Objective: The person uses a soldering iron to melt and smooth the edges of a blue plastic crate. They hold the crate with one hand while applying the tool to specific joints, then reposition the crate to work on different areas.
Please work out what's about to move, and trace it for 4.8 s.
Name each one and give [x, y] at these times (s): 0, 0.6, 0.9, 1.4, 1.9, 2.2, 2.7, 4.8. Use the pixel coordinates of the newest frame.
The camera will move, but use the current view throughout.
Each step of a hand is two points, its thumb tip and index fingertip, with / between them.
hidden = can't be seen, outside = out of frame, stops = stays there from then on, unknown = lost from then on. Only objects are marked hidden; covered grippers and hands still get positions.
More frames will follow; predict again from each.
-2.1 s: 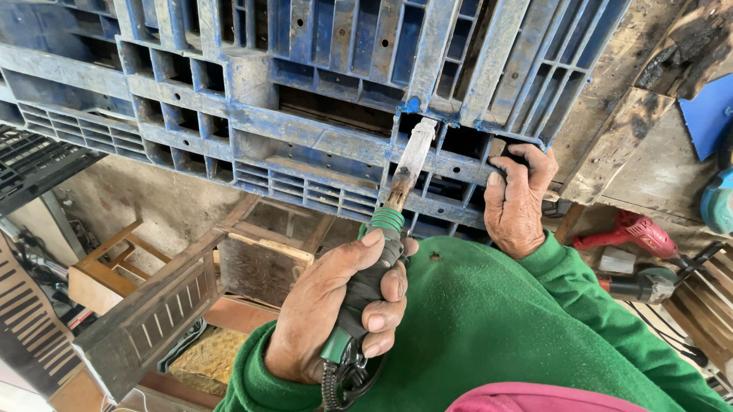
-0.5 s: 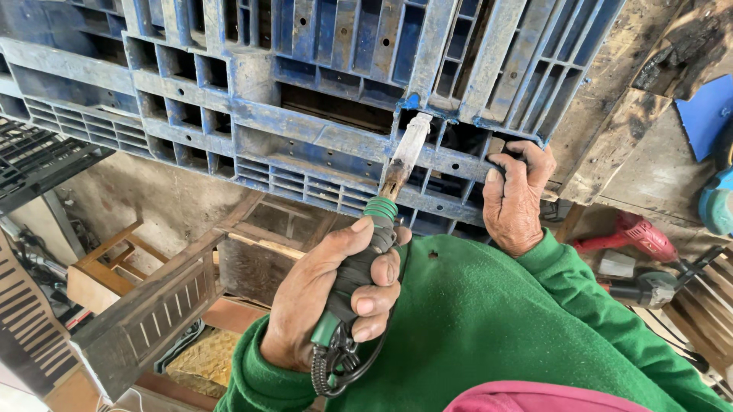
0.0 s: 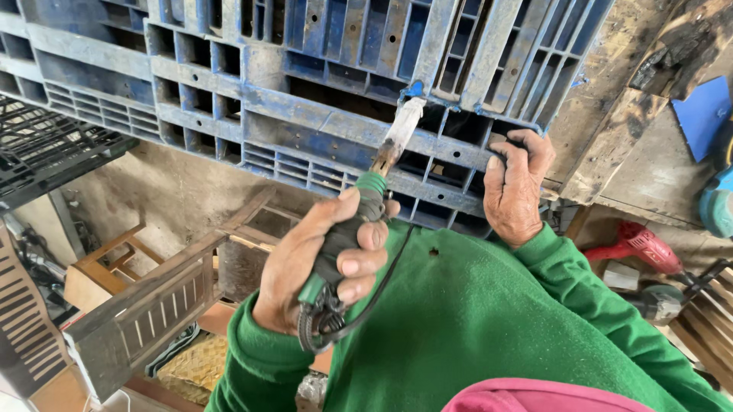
green-handled soldering iron: [370, 187] [349, 217] [434, 231] [461, 265] [466, 215] [465, 188] [489, 182] [409, 233]
left hand: [342, 193]/[386, 208] [343, 250]/[369, 239] [406, 302]/[418, 214] [356, 74]/[356, 55] [359, 84]/[364, 74] [362, 83]/[362, 77] [363, 85]/[364, 78] [504, 32]/[519, 5]
right hand: [494, 161]/[497, 148] [493, 245]/[485, 224] [429, 247]/[424, 224] [447, 281]/[454, 285] [449, 239]/[471, 251] [453, 218]/[485, 219] [488, 216]/[514, 186] [402, 256]/[406, 237]

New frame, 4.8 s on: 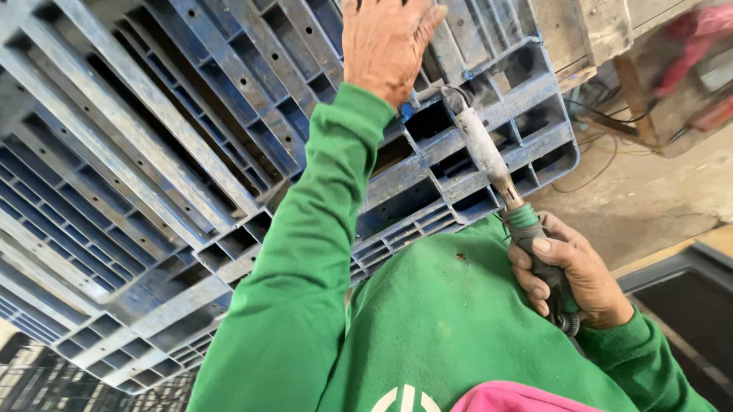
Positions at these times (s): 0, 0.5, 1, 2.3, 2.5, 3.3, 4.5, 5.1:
green-handled soldering iron: [521, 219] [533, 233] [534, 214] [619, 156] [618, 141] [607, 129] [661, 102] [635, 101]
right hand: [541, 241]/[518, 225] [553, 254]/[524, 235] [556, 227]/[533, 237] [639, 168]/[609, 166] [637, 170]/[614, 118] [624, 150]/[609, 101] [682, 127]/[671, 86] [662, 123]/[653, 74]

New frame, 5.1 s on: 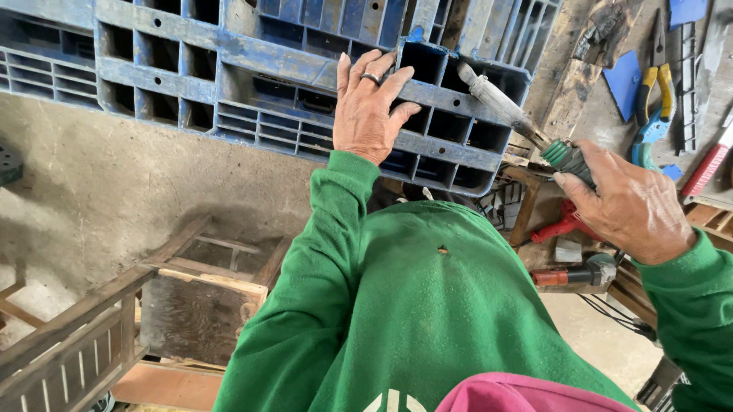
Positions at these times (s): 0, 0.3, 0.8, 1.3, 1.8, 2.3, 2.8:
green-handled soldering iron: [558, 154] [555, 151] [550, 156] [553, 142] [573, 142] [566, 135] [559, 125]
left hand: [417, 108]/[409, 69] [417, 107]/[410, 68] [415, 106]/[409, 68] [430, 129]/[409, 116] [434, 117]/[419, 133] [437, 114]/[420, 131] [440, 111]/[426, 128]
right hand: [561, 182]/[580, 142] [560, 179]/[586, 136] [550, 179]/[574, 143] [555, 165]/[575, 128] [579, 164]/[590, 132] [569, 163]/[596, 124] [556, 147]/[584, 115]

